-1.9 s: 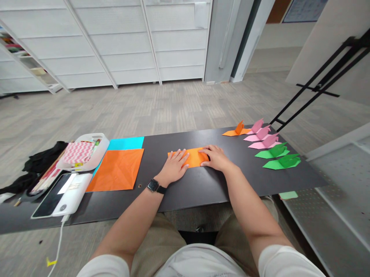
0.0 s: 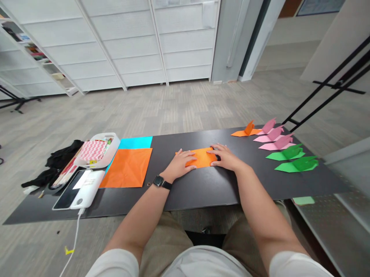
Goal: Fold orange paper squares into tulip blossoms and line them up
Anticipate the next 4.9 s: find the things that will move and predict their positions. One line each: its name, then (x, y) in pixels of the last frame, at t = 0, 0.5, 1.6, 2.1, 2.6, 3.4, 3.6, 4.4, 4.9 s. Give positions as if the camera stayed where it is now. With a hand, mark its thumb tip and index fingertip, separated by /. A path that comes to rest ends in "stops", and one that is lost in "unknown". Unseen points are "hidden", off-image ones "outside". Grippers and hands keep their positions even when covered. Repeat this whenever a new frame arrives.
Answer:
left hand: (195, 167)/(197, 160) (195, 166)/(197, 160) (201, 171)/(204, 163) (202, 171)/(205, 162) (194, 163)/(197, 160) (193, 168)/(194, 161) (192, 166)/(193, 161) (186, 162)/(189, 164) (186, 160)/(189, 159)
right hand: (211, 165)/(206, 153) (220, 141)/(220, 139) (215, 148)/(214, 144) (213, 146)/(207, 146) (207, 153)/(203, 140) (209, 155)/(205, 139) (203, 161)/(198, 144) (197, 165)/(194, 155) (196, 166)/(192, 156)

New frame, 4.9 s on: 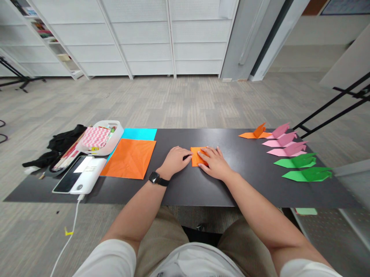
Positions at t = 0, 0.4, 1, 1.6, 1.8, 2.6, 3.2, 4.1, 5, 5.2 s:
left hand: (191, 157)/(194, 156) (194, 162)/(194, 158) (201, 161)/(203, 157) (204, 165)/(206, 160) (203, 165)/(206, 160) (204, 165)/(207, 162) (204, 166)/(212, 169) (204, 167)/(213, 169) (190, 149)/(191, 148) (191, 153)/(193, 144)
right hand: (200, 164)/(197, 154) (200, 162)/(197, 154) (208, 157)/(206, 153) (210, 151)/(208, 151) (207, 153)/(206, 154) (212, 168)/(206, 155) (211, 150)/(212, 142) (216, 143)/(215, 138) (208, 153)/(206, 151) (208, 152)/(206, 151)

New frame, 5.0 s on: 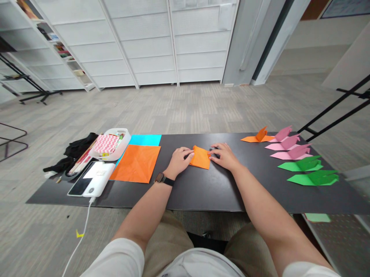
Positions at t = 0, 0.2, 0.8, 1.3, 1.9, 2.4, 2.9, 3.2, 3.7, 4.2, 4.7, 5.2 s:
folded orange paper: (200, 158) (200, 156) (181, 144) (194, 153) (198, 157) (200, 158) stops
left hand: (193, 154)/(194, 152) (194, 157)/(196, 148) (187, 149)/(186, 142) (200, 167)/(197, 155) (200, 167)/(201, 165) (201, 168)/(202, 165) (201, 168)/(202, 162) (201, 169)/(203, 164) (202, 169)/(205, 166) (202, 168)/(205, 163) (201, 167)/(204, 163) (205, 167)/(204, 160)
right hand: (211, 157)/(208, 155) (210, 156)/(208, 155) (211, 152)/(210, 138) (212, 156)/(209, 157) (214, 157)/(212, 159) (214, 156)/(211, 155) (212, 155)/(209, 151) (212, 155)/(209, 151) (212, 154)/(209, 151) (212, 154)/(210, 151) (212, 154)/(210, 149) (205, 162)/(208, 145)

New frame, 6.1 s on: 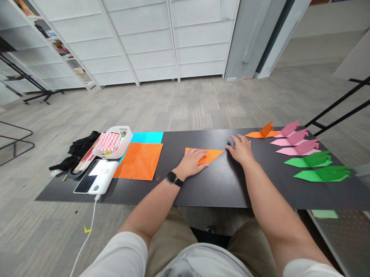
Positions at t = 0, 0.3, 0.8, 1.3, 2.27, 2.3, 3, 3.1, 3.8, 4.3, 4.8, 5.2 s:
folded orange paper: (205, 156) (204, 155) (204, 155) (204, 155) (197, 139) (197, 140) (204, 152) (205, 153) (202, 150) (204, 154) stops
left hand: (208, 165)/(208, 158) (203, 159)/(207, 157) (203, 160)/(206, 156) (203, 159)/(206, 155) (187, 141)/(186, 142) (186, 141)/(185, 140) (201, 160)/(201, 154) (204, 166)/(203, 155) (200, 161)/(200, 159) (204, 166)/(203, 165) (204, 166)/(202, 165) (204, 166)/(205, 158)
right hand: (227, 145)/(231, 137) (221, 145)/(220, 146) (211, 159)/(211, 160) (221, 152)/(211, 148) (223, 140)/(218, 134) (223, 140)/(217, 135) (214, 150)/(212, 143) (214, 150)/(213, 142) (217, 151)/(213, 152) (218, 152)/(216, 152) (217, 151)/(213, 148) (216, 152)/(212, 147)

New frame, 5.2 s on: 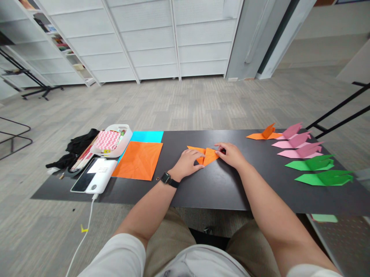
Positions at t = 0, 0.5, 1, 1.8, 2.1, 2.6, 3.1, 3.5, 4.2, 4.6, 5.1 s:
left hand: (204, 167)/(206, 159) (206, 165)/(207, 163) (207, 165)/(207, 161) (207, 165)/(207, 157) (207, 165)/(207, 158) (204, 160)/(206, 158) stops
right hand: (217, 153)/(213, 148) (217, 152)/(213, 148) (217, 151)/(213, 144) (212, 157)/(214, 141) (219, 150)/(224, 137) (226, 145)/(225, 143) (214, 157)/(213, 157) (207, 164)/(208, 165) (224, 146)/(224, 147) (214, 150)/(211, 150) (214, 152)/(212, 152)

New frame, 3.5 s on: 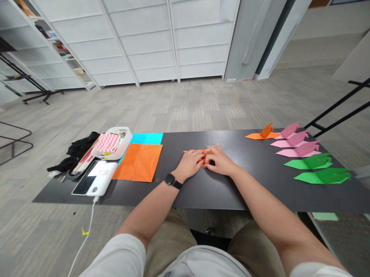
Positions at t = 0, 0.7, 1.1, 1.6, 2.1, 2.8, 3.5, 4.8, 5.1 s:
folded orange paper: (203, 157) (206, 156) (205, 157) (205, 156) (206, 145) (204, 146) (206, 146) (203, 140) (209, 154)
left hand: (203, 161)/(206, 159) (202, 162)/(206, 159) (202, 161)/(207, 161) (201, 160)/(203, 158) (199, 155)/(197, 148) (195, 153)/(196, 153) (195, 147)/(196, 146) (189, 144)/(189, 144) (189, 143)/(189, 144)
right hand: (206, 165)/(208, 166) (223, 146)/(223, 147) (213, 151)/(210, 150) (213, 153)/(211, 153) (216, 146)/(215, 147) (213, 149)/(212, 150) (215, 148)/(211, 149) (209, 154)/(208, 154) (214, 152)/(211, 149)

